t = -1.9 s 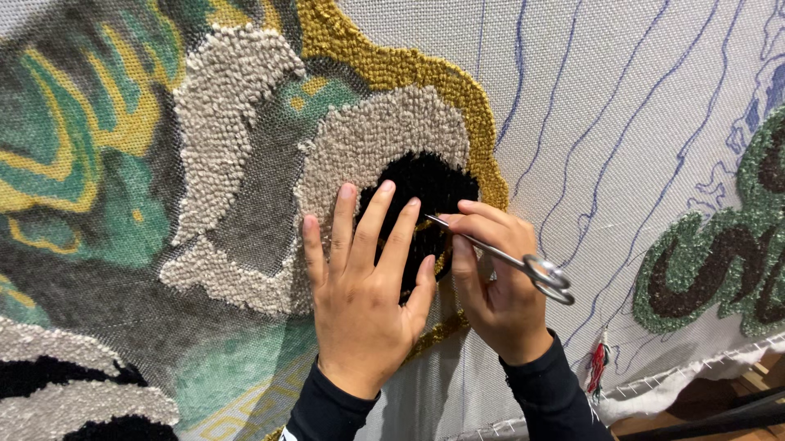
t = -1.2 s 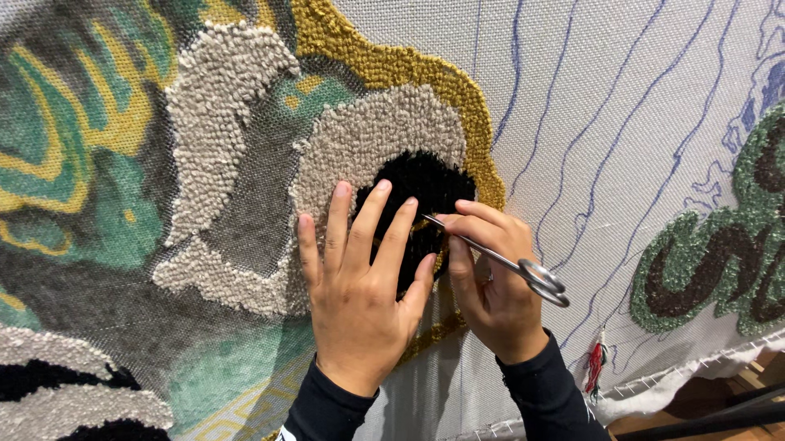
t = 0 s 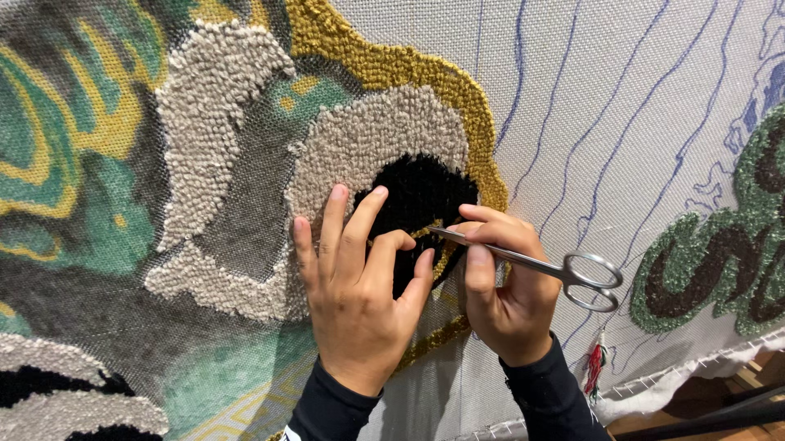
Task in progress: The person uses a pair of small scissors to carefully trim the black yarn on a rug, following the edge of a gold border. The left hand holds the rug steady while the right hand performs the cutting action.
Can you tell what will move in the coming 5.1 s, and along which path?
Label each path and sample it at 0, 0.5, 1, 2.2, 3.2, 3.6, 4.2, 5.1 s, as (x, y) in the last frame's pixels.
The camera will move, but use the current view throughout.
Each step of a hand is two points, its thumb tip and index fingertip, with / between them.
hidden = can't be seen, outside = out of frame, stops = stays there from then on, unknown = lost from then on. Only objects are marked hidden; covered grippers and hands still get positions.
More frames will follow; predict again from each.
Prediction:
small silver scissors: (530, 262) (536, 256) (497, 253) (529, 264) (507, 264) (495, 261) (482, 262) (494, 268)
left hand: (428, 256)/(408, 251) (439, 275)/(422, 269) (431, 270)/(419, 260) (425, 265)/(388, 200) (420, 261)/(390, 195) (419, 264)/(389, 197) (420, 267)/(386, 199) (415, 269)/(384, 200)
right hand: (475, 245)/(472, 232) (484, 240)/(476, 226) (452, 240)/(447, 228) (474, 245)/(468, 233) (456, 246)/(454, 233) (449, 243)/(439, 232) (437, 242)/(429, 231) (446, 250)/(440, 240)

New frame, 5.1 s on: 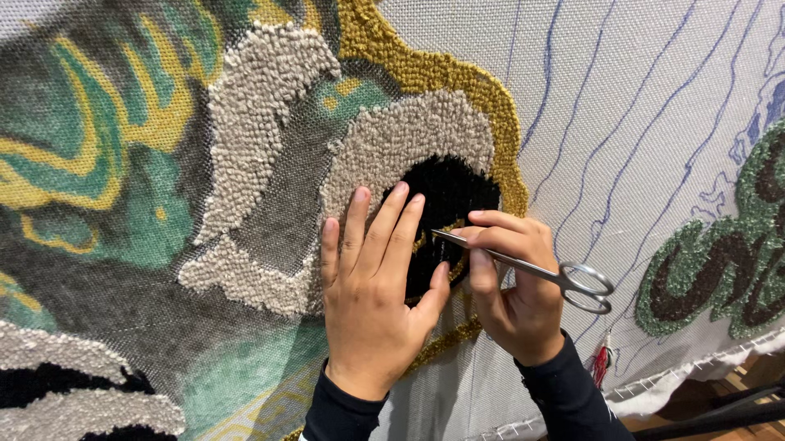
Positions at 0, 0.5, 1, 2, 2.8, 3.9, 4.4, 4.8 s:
small silver scissors: (525, 266) (517, 267) (522, 266) (544, 267) (546, 261) (538, 255) (542, 253) (511, 251)
left hand: (443, 267)/(417, 199) (440, 267)/(413, 203) (434, 259)/(415, 207) (418, 238)/(413, 225) (428, 265)/(429, 230) (422, 269)/(428, 229) (423, 270)/(429, 229) (430, 288)/(438, 240)
right hand: (477, 249)/(473, 239) (469, 251)/(468, 240) (469, 250)/(468, 239) (491, 253)/(487, 242) (494, 249)/(486, 235) (483, 241)/(478, 231) (487, 239)/(480, 228) (463, 238)/(455, 225)

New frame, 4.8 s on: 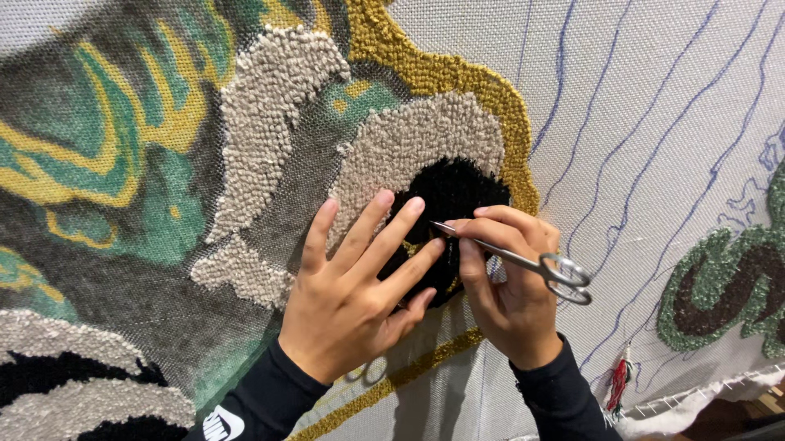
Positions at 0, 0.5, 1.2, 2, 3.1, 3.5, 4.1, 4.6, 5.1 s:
small silver scissors: (514, 258) (514, 259) (506, 265) (545, 273) (525, 269) (535, 274) (536, 273) (524, 272) (517, 267)
left hand: (430, 292)/(439, 245) (433, 309)/(441, 248) (435, 309)/(441, 248) (434, 317)/(447, 252) (439, 309)/(438, 244) stops
right hand: (465, 244)/(457, 230) (468, 244)/(461, 232) (465, 246)/(459, 236) (493, 247)/(489, 239) (477, 251)/(471, 241) (485, 251)/(485, 243) (482, 250)/(484, 241) (478, 251)/(472, 240) (473, 246)/(467, 234)

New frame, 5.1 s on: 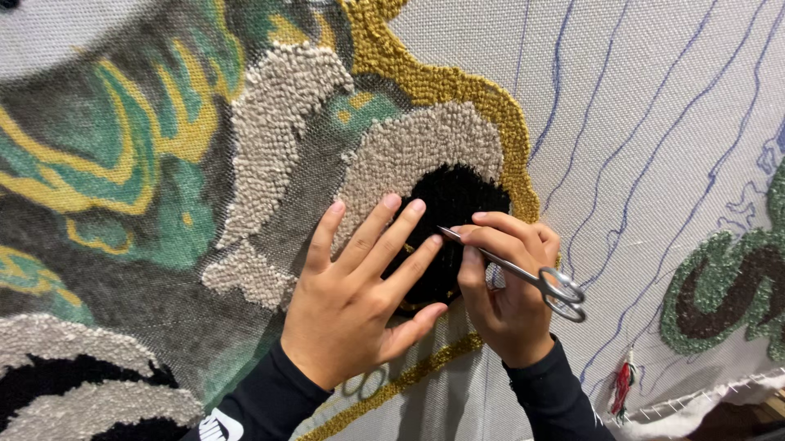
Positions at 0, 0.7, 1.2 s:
small silver scissors: (513, 268) (521, 265) (536, 265)
right hand: (471, 248)/(464, 237) (474, 245)/(471, 237) (487, 247)/(477, 238)

